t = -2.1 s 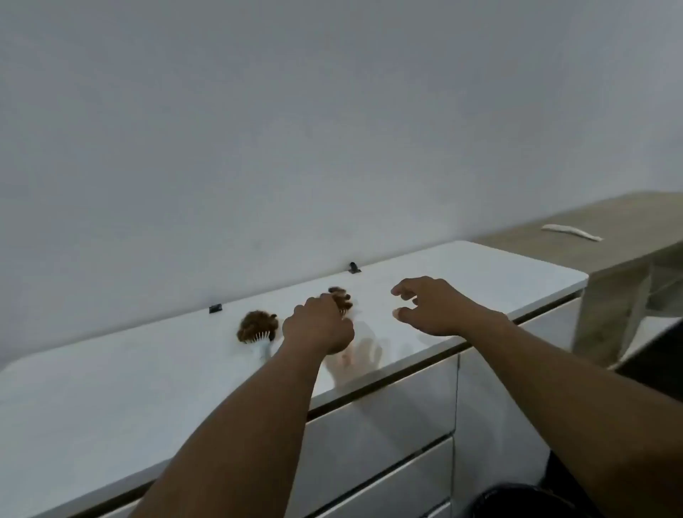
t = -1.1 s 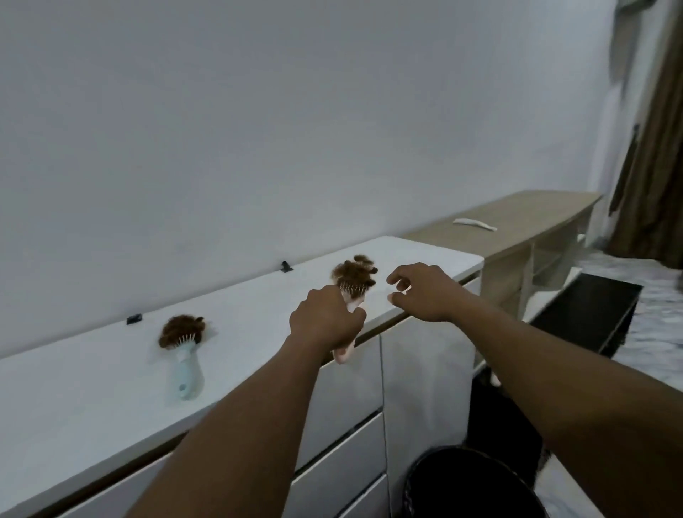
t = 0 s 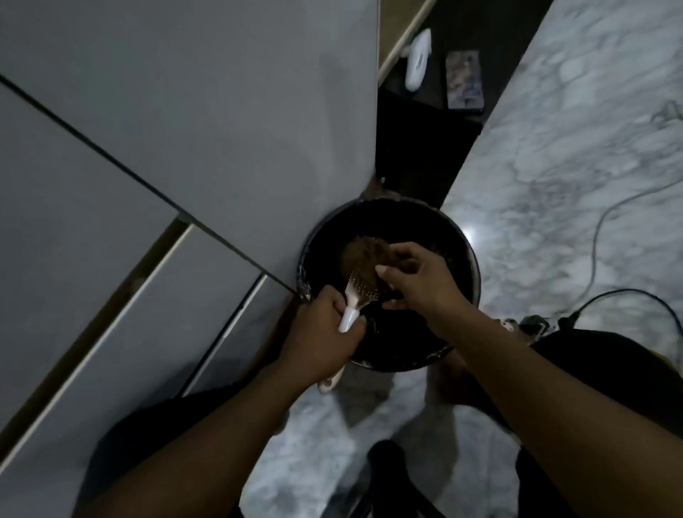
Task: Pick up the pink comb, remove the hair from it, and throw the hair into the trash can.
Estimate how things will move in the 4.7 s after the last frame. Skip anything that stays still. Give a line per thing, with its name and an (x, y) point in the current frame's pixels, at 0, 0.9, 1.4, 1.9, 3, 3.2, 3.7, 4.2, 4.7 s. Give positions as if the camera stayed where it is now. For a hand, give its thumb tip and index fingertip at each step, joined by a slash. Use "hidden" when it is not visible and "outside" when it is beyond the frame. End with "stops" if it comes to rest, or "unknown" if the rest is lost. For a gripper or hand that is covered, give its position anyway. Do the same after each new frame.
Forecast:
pink hairbrush: (353, 307) (363, 283) (358, 280) (352, 276) (358, 277) (367, 282) (364, 274) (358, 275) (356, 270)
brown hair clump: (368, 256) (363, 238) (373, 241) (375, 240) (385, 243) (394, 237) (387, 247) (387, 241) (382, 243)
left hand: (362, 318)/(343, 318) (374, 278)/(368, 304) (367, 280)/(359, 299) (361, 273)/(354, 292) (362, 280)/(352, 282) (368, 289)/(359, 289) (369, 279)/(360, 284) (364, 276)/(358, 286) (363, 269)/(352, 288)
right hand: (380, 269)/(380, 257) (377, 248)/(383, 252) (379, 237)/(388, 223) (388, 244)/(379, 238) (385, 234)/(392, 221) (364, 239)/(390, 199) (392, 223)/(390, 224) (374, 247)/(376, 239) (395, 246)/(396, 236)

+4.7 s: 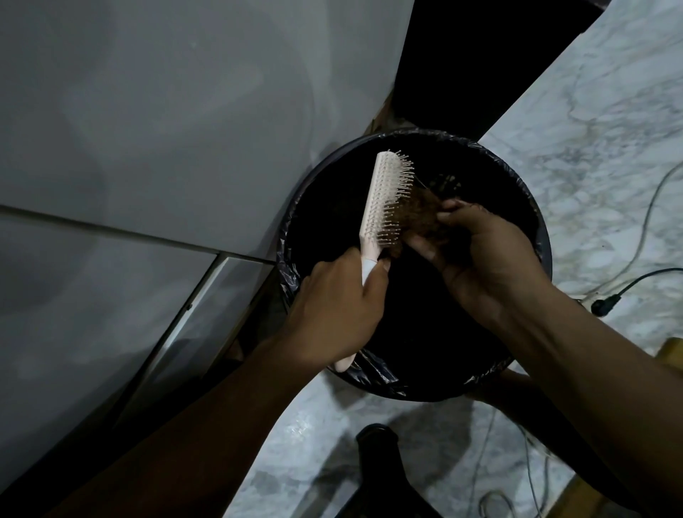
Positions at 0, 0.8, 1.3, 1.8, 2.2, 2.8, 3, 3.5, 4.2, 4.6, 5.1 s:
pink hairbrush: (370, 254) (370, 254) (376, 263) (355, 248) (363, 253) (379, 264) (374, 263) (354, 249) (383, 270) (370, 260) (361, 249)
brown hair clump: (419, 217) (429, 224) (441, 217) (430, 238) hidden hidden hidden hidden hidden hidden hidden
left hand: (385, 257)/(364, 285) (387, 255)/(366, 286) (392, 265)/(374, 292) (372, 248)/(360, 281) (382, 257)/(363, 282) (399, 270)/(371, 291) (391, 269)/(365, 289) (369, 253)/(350, 276) (399, 279)/(375, 291) (388, 266)/(363, 286) (378, 254)/(355, 276)
right hand: (437, 220)/(444, 206) (444, 214)/(435, 200) (405, 225)/(410, 217) (420, 230)/(423, 214) (404, 239)/(416, 223) (425, 200)/(415, 245) (432, 198)/(434, 232) (457, 221)/(454, 234) (437, 188)/(419, 225) (452, 189)/(448, 222) (432, 200)/(431, 217)

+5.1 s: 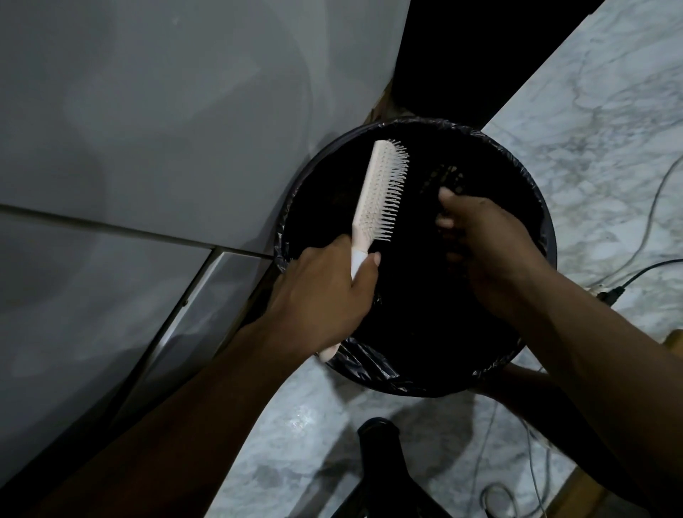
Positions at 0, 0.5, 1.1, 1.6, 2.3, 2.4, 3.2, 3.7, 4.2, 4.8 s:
pink hairbrush: (361, 244) (390, 278) (378, 257) (389, 267) (369, 249) (372, 250) (365, 255) (378, 259) (374, 252) (388, 273)
left hand: (378, 249)/(355, 272) (409, 283)/(382, 309) (395, 258)/(383, 298) (406, 271)/(388, 301) (379, 267)/(370, 276) (382, 267)/(371, 277) (378, 262)/(360, 277) (394, 264)/(380, 288) (392, 257)/(369, 289) (408, 281)/(384, 305)
right hand: (434, 193)/(433, 210) (416, 207)/(425, 231) (400, 205)/(414, 187) (407, 207)/(408, 215) (371, 251)/(387, 229) (373, 245)/(390, 220) (409, 195)/(399, 217) (382, 217)/(390, 228) (452, 186)/(441, 222) (409, 198)/(422, 185)

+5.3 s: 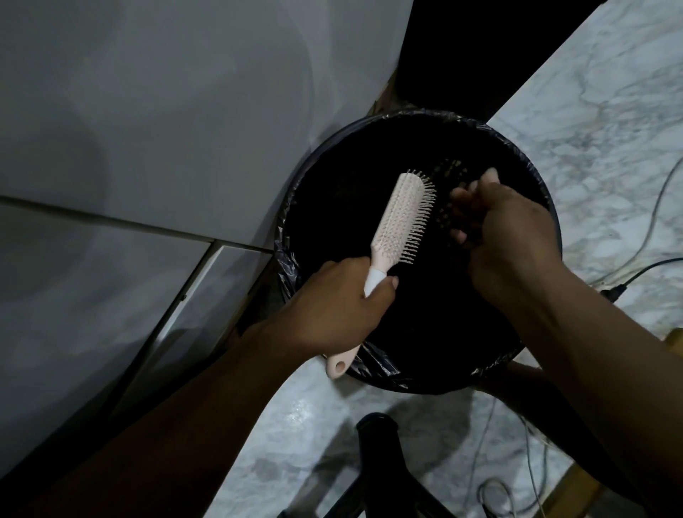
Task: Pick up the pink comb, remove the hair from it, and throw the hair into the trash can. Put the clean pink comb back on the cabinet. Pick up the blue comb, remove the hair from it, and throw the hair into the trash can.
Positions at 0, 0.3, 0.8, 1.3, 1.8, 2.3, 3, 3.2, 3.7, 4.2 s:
pink hairbrush: (379, 266) (369, 262) (343, 265) hidden hidden hidden hidden hidden hidden hidden
left hand: (395, 274)/(370, 300) (384, 269)/(365, 291) (364, 270)/(337, 291) unknown
right hand: (483, 174)/(470, 192) (439, 209)/(448, 207) (397, 244)/(414, 186) unknown

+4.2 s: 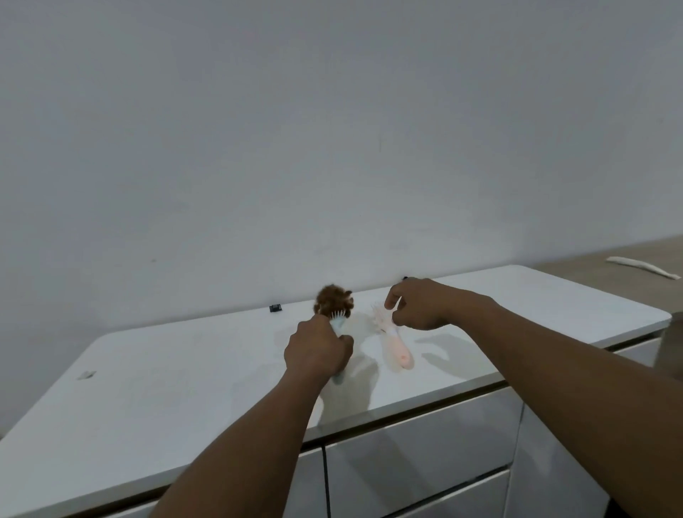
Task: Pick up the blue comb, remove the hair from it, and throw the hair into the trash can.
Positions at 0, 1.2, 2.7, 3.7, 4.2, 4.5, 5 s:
light blue hairbrush: (337, 333) (617, 505) outside outside outside outside outside
brown hair clump: (334, 300) (626, 455) outside outside outside outside outside
left hand: (343, 336)/(327, 334) outside/(609, 499) outside outside outside outside outside
right hand: (395, 316)/(386, 306) (652, 462)/(654, 457) outside outside outside outside outside

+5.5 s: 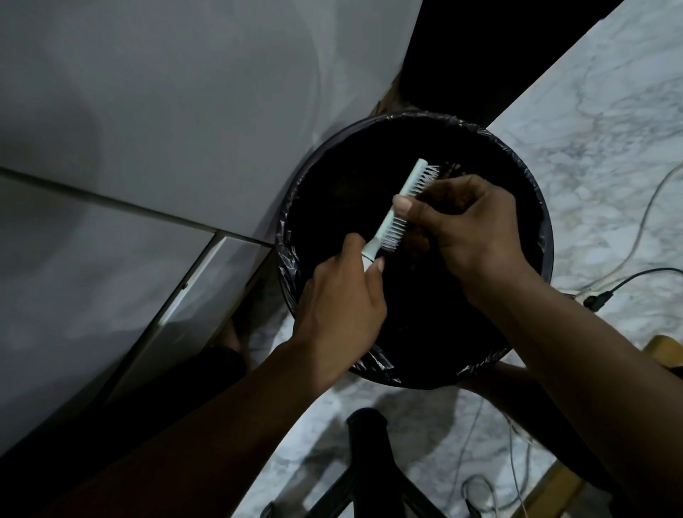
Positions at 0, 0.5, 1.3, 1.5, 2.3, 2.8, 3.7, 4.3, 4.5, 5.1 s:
light blue hairbrush: (371, 250) (367, 246) (343, 230) (345, 229) (368, 234) (366, 234) (361, 234) (373, 243) (373, 243) (368, 240)
brown hair clump: (435, 210) (437, 223) (438, 223) (431, 226) hidden hidden hidden hidden hidden hidden
left hand: (384, 256)/(371, 260) (381, 249)/(365, 263) (356, 230)/(346, 247) (358, 228)/(348, 247) (383, 238)/(367, 254) (379, 235)/(363, 256) (375, 235)/(358, 254) (387, 246)/(373, 263) (388, 245)/(375, 263) (381, 240)/(372, 260)
right hand: (394, 200)/(419, 200) (418, 195)/(419, 187) (419, 206)/(413, 201) (421, 204)/(413, 198) (416, 191)/(401, 200) (415, 185)/(423, 217) (431, 179)/(426, 190) (444, 160)/(404, 226) (445, 161)/(407, 214) (412, 185)/(421, 208)

